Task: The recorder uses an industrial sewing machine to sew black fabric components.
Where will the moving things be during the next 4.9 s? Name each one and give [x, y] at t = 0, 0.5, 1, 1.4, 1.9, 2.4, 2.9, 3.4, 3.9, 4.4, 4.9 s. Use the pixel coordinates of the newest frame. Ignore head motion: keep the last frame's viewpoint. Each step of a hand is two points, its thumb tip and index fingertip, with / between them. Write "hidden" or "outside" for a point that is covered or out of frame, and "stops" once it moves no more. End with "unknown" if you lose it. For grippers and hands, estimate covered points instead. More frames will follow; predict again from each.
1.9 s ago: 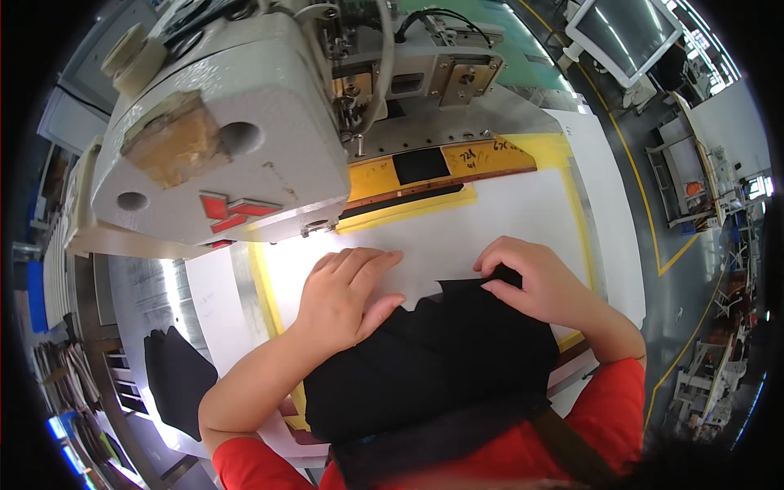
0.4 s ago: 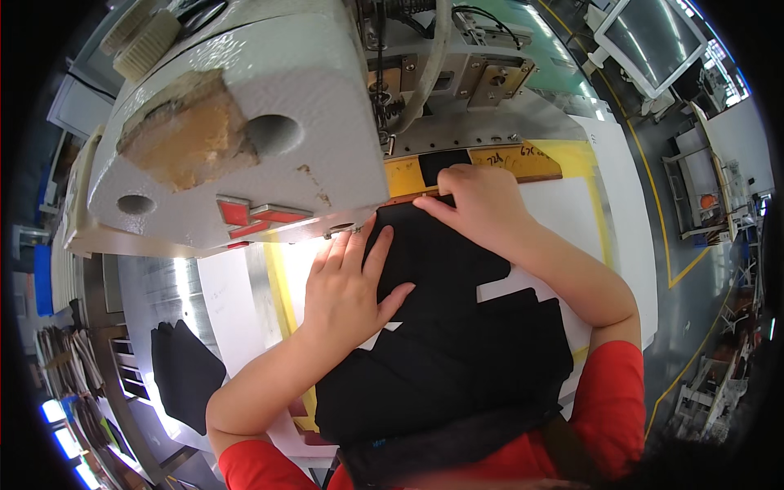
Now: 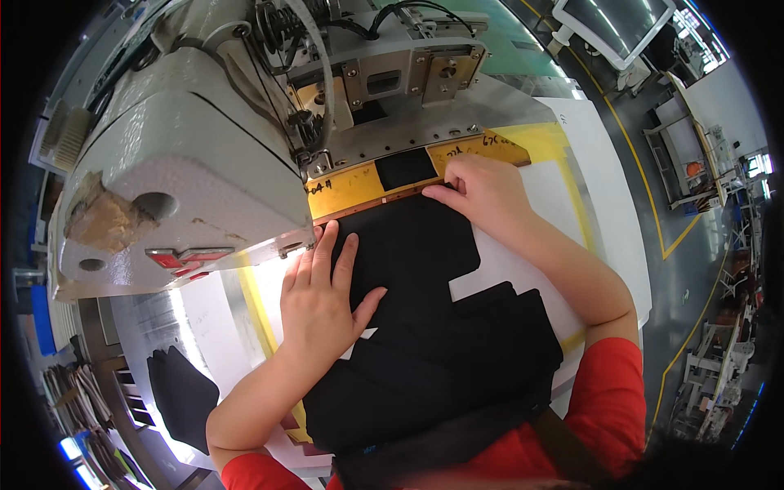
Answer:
black fabric panel: [404, 251] [388, 262] [384, 263] [387, 263] [387, 263] [385, 271] [385, 273] [387, 261] [374, 266] [364, 261] [362, 261]
left hand: [376, 291]/[351, 234] [384, 289]/[354, 235] [384, 289]/[354, 234] [379, 293]/[354, 236] [381, 292]/[351, 237] [369, 292]/[342, 240] [364, 287]/[335, 243] [411, 283]/[395, 235] [431, 276]/[410, 226] [439, 269]/[410, 222] [435, 265]/[409, 220]
right hand: [429, 191]/[456, 184] [405, 252]/[388, 219] [405, 253]/[392, 217] [406, 254]/[389, 219] [405, 254]/[387, 220] [399, 264]/[384, 224] [424, 252]/[410, 216] [454, 252]/[442, 215] [453, 249]/[440, 212] [465, 238]/[444, 207] [468, 236]/[447, 209]

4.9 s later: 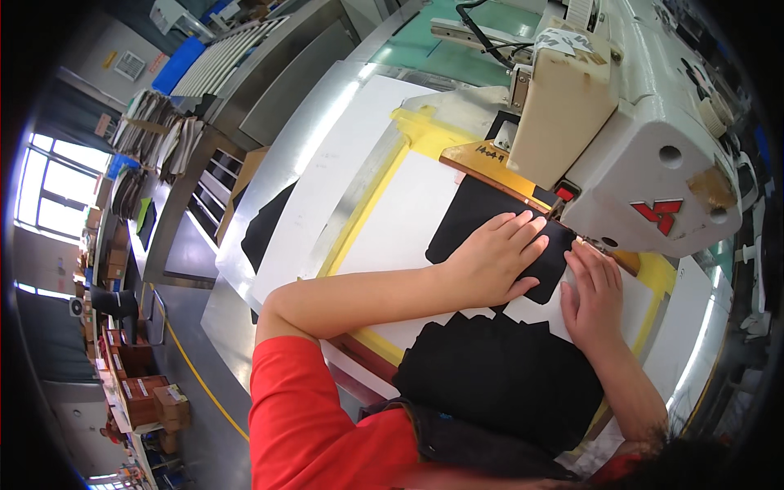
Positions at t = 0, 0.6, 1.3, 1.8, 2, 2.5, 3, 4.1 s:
black fabric panel: [496, 235] [498, 233] [556, 269] [703, 406] [680, 456] hidden hidden hidden
small black fabric piece: hidden hidden [603, 233] [695, 438] hidden hidden hidden hidden
small black fabric piece: [265, 227] [274, 214] [381, 226] [430, 232] [430, 228] [441, 232] [435, 225] [537, 221]
left hand: [534, 280]/[545, 237] [279, 207]/[268, 201] [310, 248]/[318, 240] [419, 183]/[423, 180] [422, 178]/[422, 166] [425, 183]/[426, 180] [411, 169]/[418, 158] [492, 264]/[518, 219]
right hand: [567, 284]/[571, 253] [482, 296]/[487, 253] [557, 297]/[552, 273] unknown

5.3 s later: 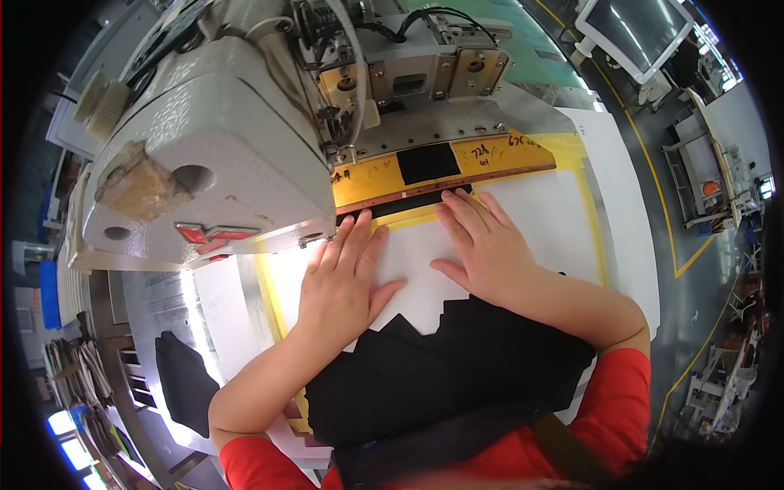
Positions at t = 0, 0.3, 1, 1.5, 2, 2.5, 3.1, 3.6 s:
black fabric panel: hidden hidden [533, 332] [506, 347] [497, 332] [468, 265] [503, 352] [470, 314]
small black fabric piece: [414, 196] [413, 200] [423, 175] stops
left hand: [394, 282]/[378, 228] [396, 284]/[380, 232] [378, 274]/[371, 228] [382, 270]/[375, 229] [400, 293]/[401, 250] [394, 299]/[388, 288] [383, 352]/[385, 282] [432, 350]/[396, 358]
right hand: [437, 263]/[442, 206] [435, 265]/[447, 207] [534, 318]/[538, 284] [492, 355]/[496, 334] [505, 298]/[504, 282] [520, 219]/[473, 175] [526, 334]/[504, 314] [459, 271]/[458, 261]

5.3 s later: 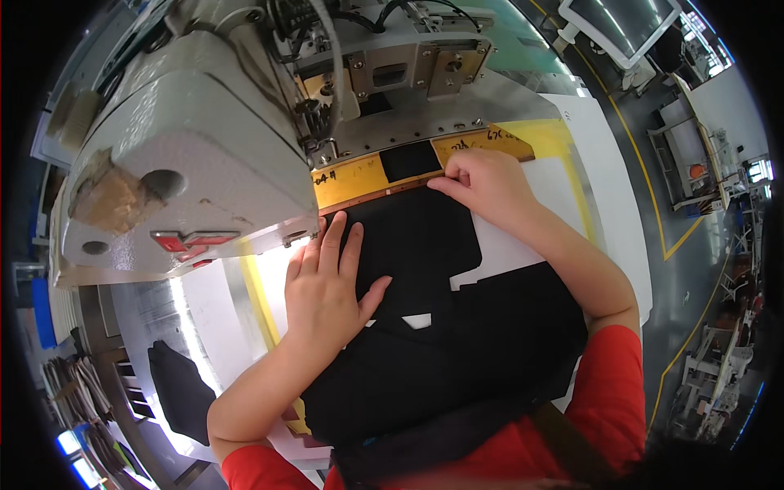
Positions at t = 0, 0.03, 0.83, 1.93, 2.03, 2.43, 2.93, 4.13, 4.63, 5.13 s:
black fabric panel: [404, 245] [407, 245] [390, 249] [393, 252] [392, 253] [392, 253] [390, 252] [392, 265] [391, 260] [380, 263]
left hand: [381, 279]/[358, 224] [381, 279]/[359, 224] [382, 283]/[354, 224] [393, 279]/[361, 223] [393, 279]/[361, 223] [390, 282]/[361, 226] [385, 279]/[357, 224] [368, 277]/[339, 233] [434, 278]/[421, 225] [446, 277]/[425, 225]
right hand: [434, 186]/[461, 182] [434, 185]/[461, 181] [406, 257]/[386, 215] [419, 262]/[405, 212] [419, 263]/[404, 213] [417, 264]/[404, 213] [416, 260]/[403, 212] [431, 261]/[421, 213] [460, 258]/[448, 212] [467, 255]/[453, 212]

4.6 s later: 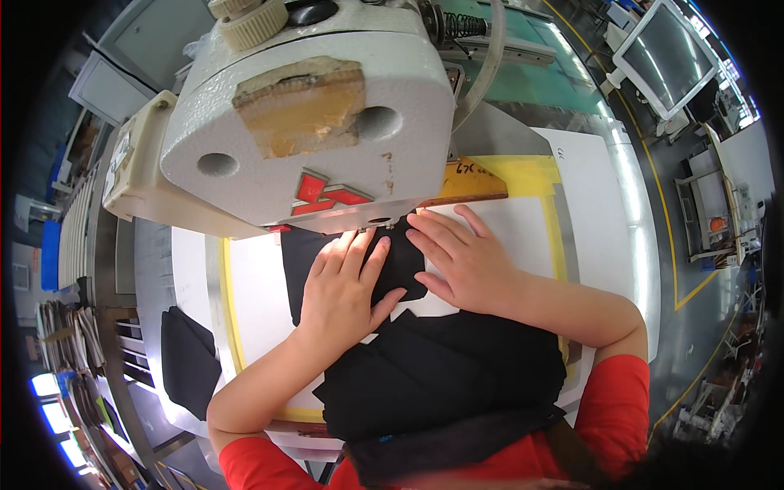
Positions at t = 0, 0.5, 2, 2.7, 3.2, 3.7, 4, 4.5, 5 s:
black fabric panel: [358, 267] [350, 268] [327, 271] [342, 227] [690, 271] [601, 357] hidden hidden hidden
small black fabric piece: hidden hidden hidden [383, 189] [694, 294] hidden hidden hidden hidden
small black fabric piece: [189, 360] [189, 360] [185, 370] [226, 333] [309, 307] [311, 310] [304, 307] [258, 273] [359, 217]
left hand: [395, 290]/[385, 241] [405, 291]/[389, 241] [161, 340]/[152, 336] [203, 310]/[197, 297] [300, 262]/[294, 251] [297, 265]/[293, 256] [290, 264]/[289, 254] [239, 231]/[227, 216] [346, 290]/[347, 252]
right hand: [423, 277]/[415, 234] [430, 274]/[419, 233] [340, 312]/[323, 293] [374, 240]/[362, 219] [705, 307]/[716, 292] [602, 352]/[603, 348] [539, 244]/[543, 218] [306, 265]/[297, 258] [418, 234]/[410, 207]

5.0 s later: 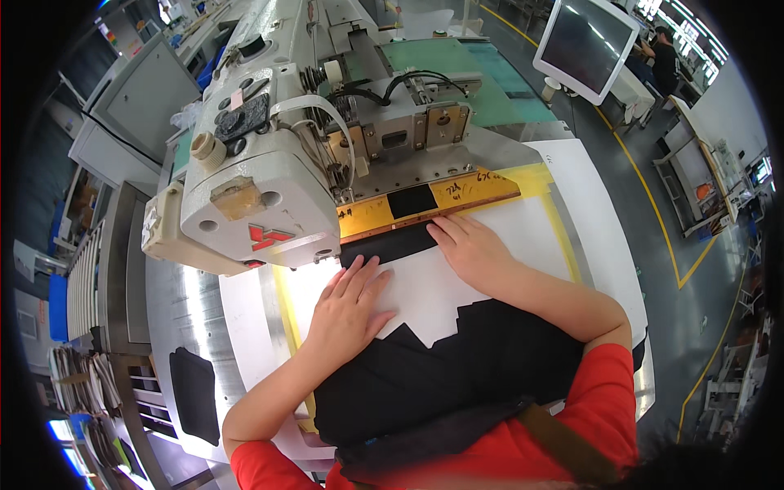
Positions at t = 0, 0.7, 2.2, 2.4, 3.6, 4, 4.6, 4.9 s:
small black fabric piece: [390, 243] [408, 219] [420, 208] [414, 206] [414, 206] [414, 206] hidden hidden
stack of black fabric panels: [502, 358] [502, 358] [502, 358] [502, 358] [565, 309] [376, 335] [353, 336] [337, 369]
left hand: [387, 312]/[385, 275] [399, 293]/[382, 246] [389, 297]/[376, 256] [382, 296]/[373, 260] [548, 325]/[543, 260] [322, 386]/[295, 333] [322, 383]/[319, 342] [403, 444]/[370, 401]
right hand: [444, 251]/[434, 227] [430, 277]/[426, 226] [451, 277]/[451, 240] [526, 276]/[529, 247] [613, 310]/[625, 254] [565, 254]/[526, 224] [430, 400]/[362, 354] [377, 354]/[348, 305]

